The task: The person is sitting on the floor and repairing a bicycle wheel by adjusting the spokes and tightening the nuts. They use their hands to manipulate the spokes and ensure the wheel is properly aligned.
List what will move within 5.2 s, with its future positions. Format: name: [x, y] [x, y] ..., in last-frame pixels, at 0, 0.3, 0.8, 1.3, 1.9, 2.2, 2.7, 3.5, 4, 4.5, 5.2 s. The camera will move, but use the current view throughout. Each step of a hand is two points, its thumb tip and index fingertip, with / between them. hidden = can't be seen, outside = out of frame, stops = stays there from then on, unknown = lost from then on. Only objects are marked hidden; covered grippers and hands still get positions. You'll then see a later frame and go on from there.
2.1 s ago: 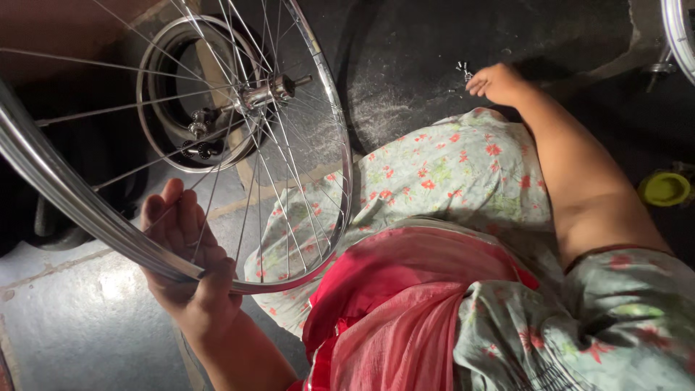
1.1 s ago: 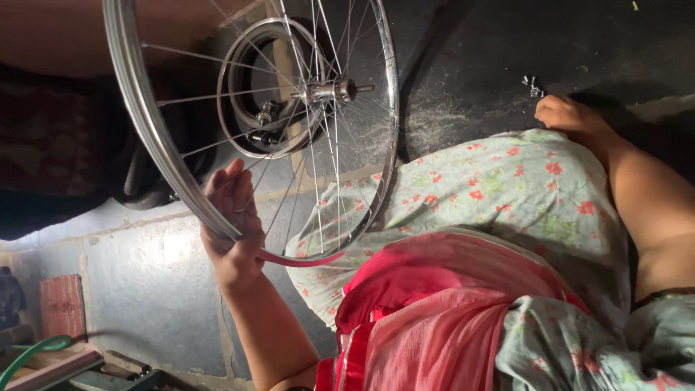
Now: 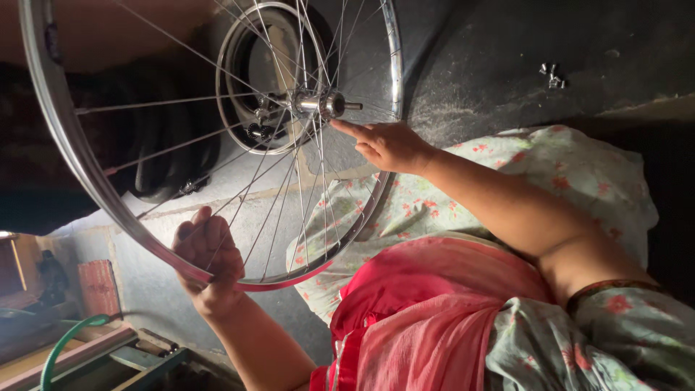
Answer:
silver spoked bicycle wheel: [315, 104] [320, 101] [321, 98] [324, 96] [325, 97] [328, 97] [329, 94] [357, 47] [361, 31] [366, 39] [358, 47]
left hand: [234, 274]/[186, 221] [240, 277]/[191, 224] [244, 276]/[200, 223] [255, 276]/[210, 228] [256, 281]/[210, 235] [258, 281]/[214, 238] [261, 280]/[217, 237] [430, 136]/[383, 83] [403, 72]/[409, 68] [427, 71]/[437, 68] [441, 38]/[448, 29]
right hand: [358, 147]/[337, 120] [362, 147]/[339, 121] [363, 144]/[341, 116] [364, 143]/[340, 115] [361, 141]/[337, 113] [359, 140]/[339, 108] [362, 140]/[343, 103] [440, 215]/[437, 209] [451, 184]/[445, 179] [476, 182]/[476, 173] [524, 50]/[531, 33]

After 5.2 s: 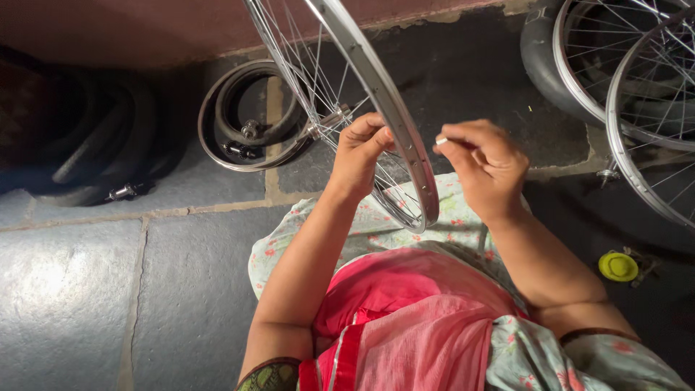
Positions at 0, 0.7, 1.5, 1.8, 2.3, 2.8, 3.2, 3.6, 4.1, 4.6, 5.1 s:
small metal spoke nut: [441, 141] [410, 129] hidden hidden hidden hidden hidden hidden hidden hidden hidden
left hand: [389, 131]/[393, 127] [396, 132]/[399, 125] [398, 130]/[402, 125] [401, 143]/[407, 130] [398, 144]/[409, 138] [398, 151]/[405, 141] [398, 150]/[408, 150] [392, 153]/[401, 153] [387, 156]/[395, 156] [383, 163]/[387, 154] [383, 161]/[389, 157]
right hand: [444, 144]/[449, 133] [412, 126]/[411, 120] [408, 132]/[408, 121] [421, 147]/[410, 134] [422, 157]/[410, 139] [412, 151]/[411, 143] [421, 213]/[444, 178] [415, 221]/[436, 195] [411, 222]/[430, 196] [408, 224]/[426, 199] [408, 225]/[426, 200]

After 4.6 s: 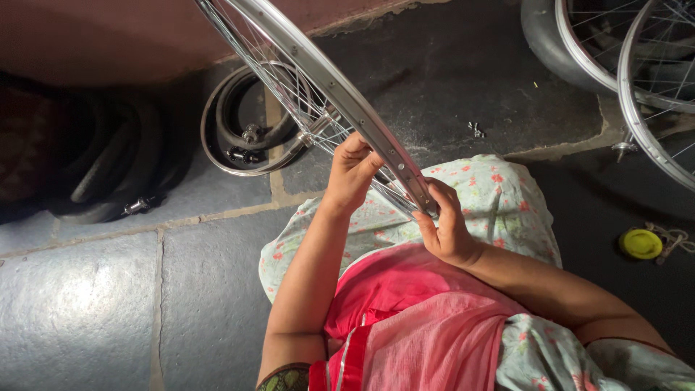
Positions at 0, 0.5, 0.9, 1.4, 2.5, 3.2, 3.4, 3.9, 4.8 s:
silver spoked bicycle wheel: [319, 126] [318, 127] [319, 125] [320, 116] [316, 106] [314, 110] [313, 110] [307, 123] [333, 122]
left hand: [385, 154]/[389, 144] [385, 152]/[391, 147] [384, 153]/[392, 149] [317, 112]/[312, 95] [300, 61]/[297, 51] [294, 63]/[297, 54] [289, 59]/[300, 51] [320, 166]/[250, 111] [255, 208]/[224, 143]
right hand: [417, 213]/[433, 186] [417, 214]/[432, 188] [410, 219]/[421, 194] [408, 216]/[418, 192] [402, 214]/[412, 189] [402, 219]/[410, 193] [403, 219]/[411, 194] [347, 263]/[330, 226] [365, 178]/[347, 158]

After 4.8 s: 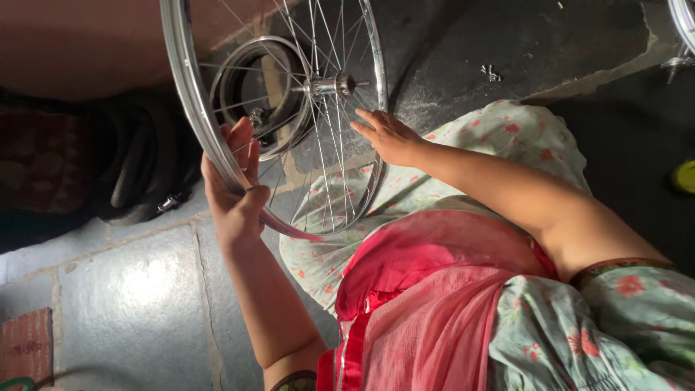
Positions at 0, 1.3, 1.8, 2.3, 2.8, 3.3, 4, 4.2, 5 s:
silver spoked bicycle wheel: [326, 86] [327, 61] [331, 75] [337, 77] [334, 86] [350, 89] [343, 93] [336, 89] [332, 73]
left hand: [262, 189]/[220, 128] [270, 134]/[240, 73] [285, 166]/[262, 117] [298, 183]/[280, 142] [311, 159]/[262, 113] [295, 214]/[281, 185] [316, 244]/[299, 212] [297, 239]/[278, 199] [357, 154]/[340, 126]
right hand: [378, 141]/[355, 123] [305, 73]/[278, 54] [308, 73]/[326, 78] [320, 53]/[319, 50] [311, 105]/[309, 100] [405, 75]/[397, 66] [492, 81]/[489, 79] [479, 78]/[486, 77] [438, 162]/[432, 155]

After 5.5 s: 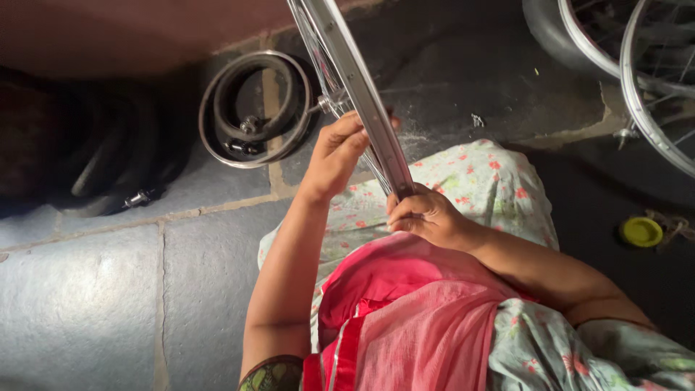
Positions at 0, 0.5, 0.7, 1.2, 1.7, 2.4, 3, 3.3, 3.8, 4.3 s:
left hand: [366, 136]/[383, 125] [376, 125]/[383, 131] [375, 134]/[383, 135] [383, 111]/[388, 110] [384, 113]/[388, 113] [377, 123]/[382, 109] [371, 131]/[381, 123] [370, 129]/[382, 130] [364, 136]/[377, 135] [345, 132]/[370, 124]
right hand: [393, 229]/[392, 223] [399, 235]/[399, 228] [411, 231]/[411, 225] [414, 107]/[409, 100] [393, 115]/[389, 102] [381, 131]/[379, 123] [401, 193]/[406, 168] [396, 209]/[407, 187] [392, 214]/[398, 195] [375, 224]/[379, 202]

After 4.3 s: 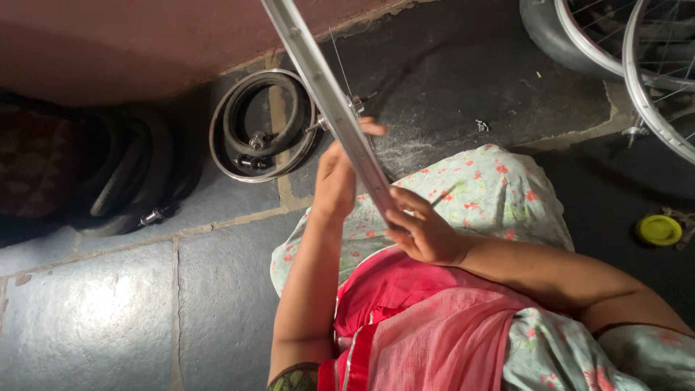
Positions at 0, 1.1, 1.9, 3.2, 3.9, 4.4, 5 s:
silver spoked bicycle wheel: [340, 114] [323, 103] [321, 111] [322, 115] [328, 120] [335, 126] [332, 112]
left hand: [352, 145]/[376, 136] [250, 163]/[233, 136] [271, 189]/[260, 157] [307, 230]/[295, 207] [302, 160]/[300, 113] [294, 243]/[279, 200] [286, 228]/[274, 177]
right hand: [385, 233]/[388, 211] [368, 159]/[343, 133] [311, 113]/[296, 101] [314, 106]/[310, 102] [323, 128]/[320, 115] [487, 104]/[485, 98] [482, 123]/[482, 127]

